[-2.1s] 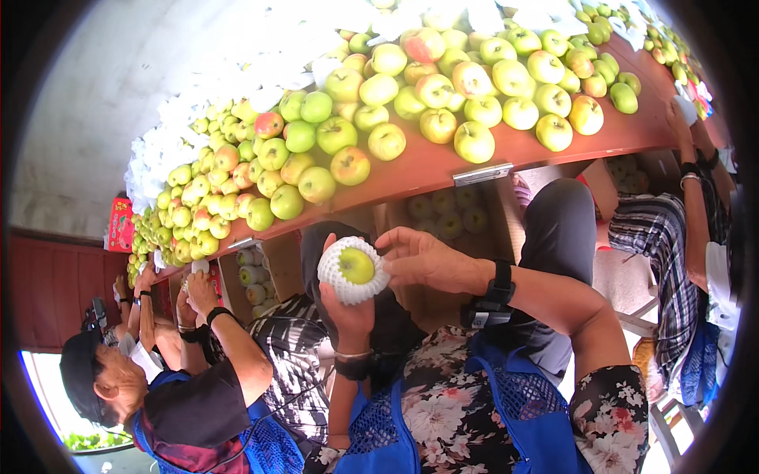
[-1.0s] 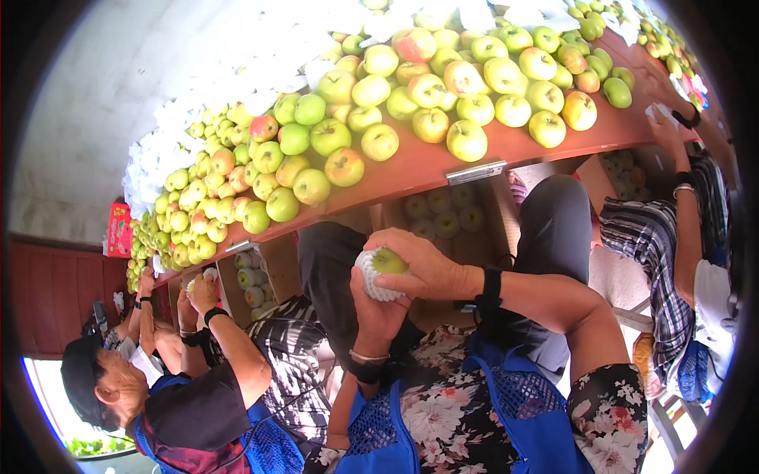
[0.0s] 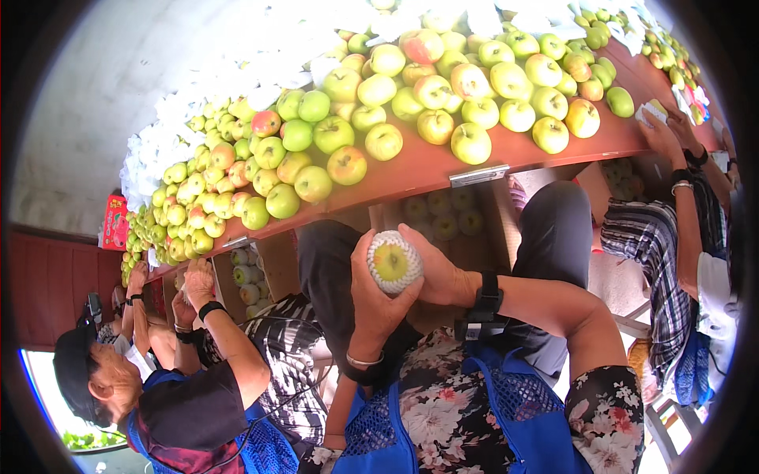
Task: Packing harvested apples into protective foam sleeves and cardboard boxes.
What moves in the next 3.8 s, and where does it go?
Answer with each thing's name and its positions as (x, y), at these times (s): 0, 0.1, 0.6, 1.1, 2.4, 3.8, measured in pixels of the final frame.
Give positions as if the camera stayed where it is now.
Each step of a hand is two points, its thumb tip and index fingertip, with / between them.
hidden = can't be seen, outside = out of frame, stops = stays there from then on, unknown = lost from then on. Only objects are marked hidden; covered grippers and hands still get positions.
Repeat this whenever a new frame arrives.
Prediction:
green apple in white foam sleeve: (393, 262) (393, 262) (393, 263) (351, 302) hidden (430, 267)
left hand: (418, 278)/(372, 236) (414, 277)/(373, 236) (419, 281)/(376, 240) (365, 323)/(349, 280) (318, 289)/(308, 273) (317, 288)/(309, 272)
right hand: (400, 227)/(375, 246) (401, 228)/(377, 246) (404, 228)/(377, 251) (392, 334)/(368, 270) (425, 273)/(437, 245) (430, 270)/(442, 248)

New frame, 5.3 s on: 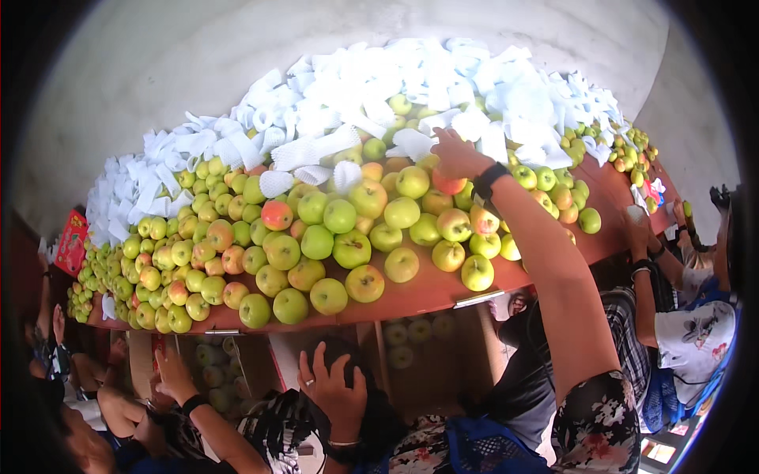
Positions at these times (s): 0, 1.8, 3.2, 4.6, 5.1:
white foam net sleeve: hidden (385, 356) (382, 353) (397, 388) (353, 370)
left hand: (355, 373)/(347, 362) (372, 363)/(360, 360) (380, 379)/(372, 377) (367, 369)/(362, 356) (348, 366)/(345, 349)
right hand: (443, 166)/(436, 151) (397, 368)/(399, 340) (387, 320)/(378, 328) (390, 374)/(389, 366) (371, 385)/(351, 353)

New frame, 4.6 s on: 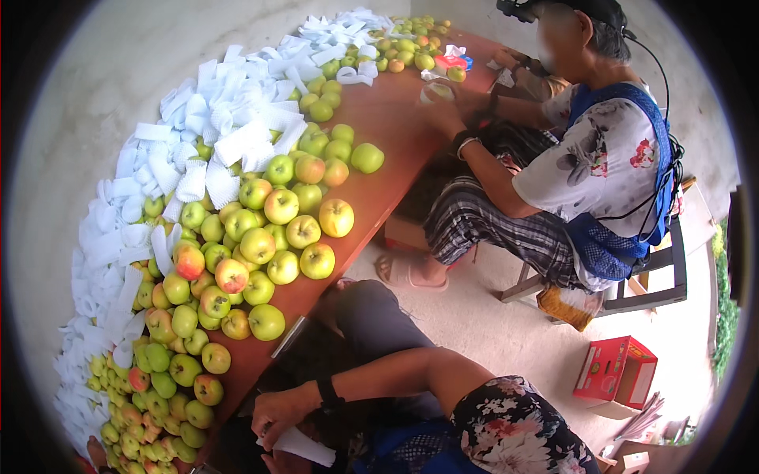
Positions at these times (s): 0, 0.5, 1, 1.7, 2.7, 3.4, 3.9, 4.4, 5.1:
white foam net sleeve: (299, 446) (259, 452) (274, 449) (290, 455) (265, 435) (268, 445) (291, 436) (275, 433) (265, 439)
left hand: (267, 446)/(263, 434) (250, 453)/(247, 439) (248, 454)/(237, 437) (229, 457)/(252, 466) (260, 449)/(249, 451) (296, 449)/(279, 437) (296, 448)/(284, 434) (277, 442)/(268, 425) (273, 462)/(263, 439)
right hand: (270, 448)/(270, 439) (276, 457)/(250, 440) (288, 459)/(288, 455) (293, 462)/(297, 462) (289, 441)/(283, 432) (257, 431)/(253, 424) (271, 433)/(269, 426) (250, 369)/(247, 350) (276, 336)/(259, 302)

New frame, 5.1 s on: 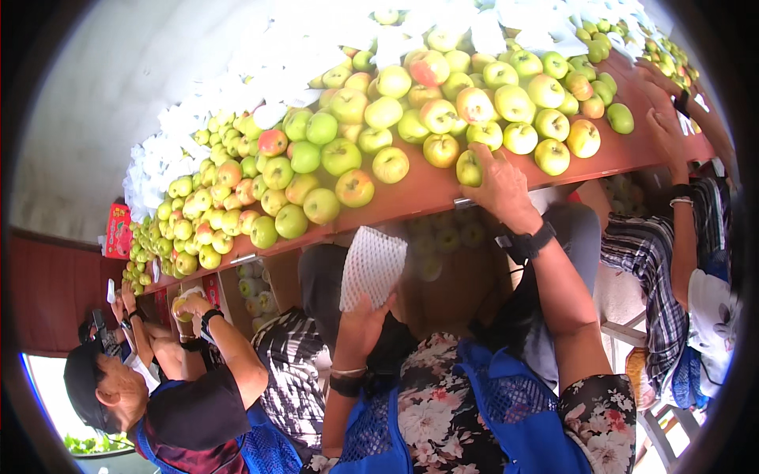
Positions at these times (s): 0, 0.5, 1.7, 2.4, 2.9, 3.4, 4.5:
white foam net sleeve: (372, 269) (354, 271) (364, 271) (390, 218) (369, 253) hidden (380, 258)
yellow-green apple: (473, 168) (409, 222) (414, 252) (418, 218) (397, 258) (382, 267) (408, 256)
left hand: (363, 295)/(367, 268) (351, 278)/(351, 262) (373, 285)/(372, 274) (365, 277)/(343, 256) (380, 271)/(369, 249) (383, 264)/(373, 257) (380, 273)/(375, 276)
right hand: (468, 185)/(477, 146) (406, 244)/(395, 212) (412, 251)/(390, 245) (407, 241)/(413, 206) (390, 256)/(377, 249) (386, 288)/(374, 255) (407, 289)/(395, 235)

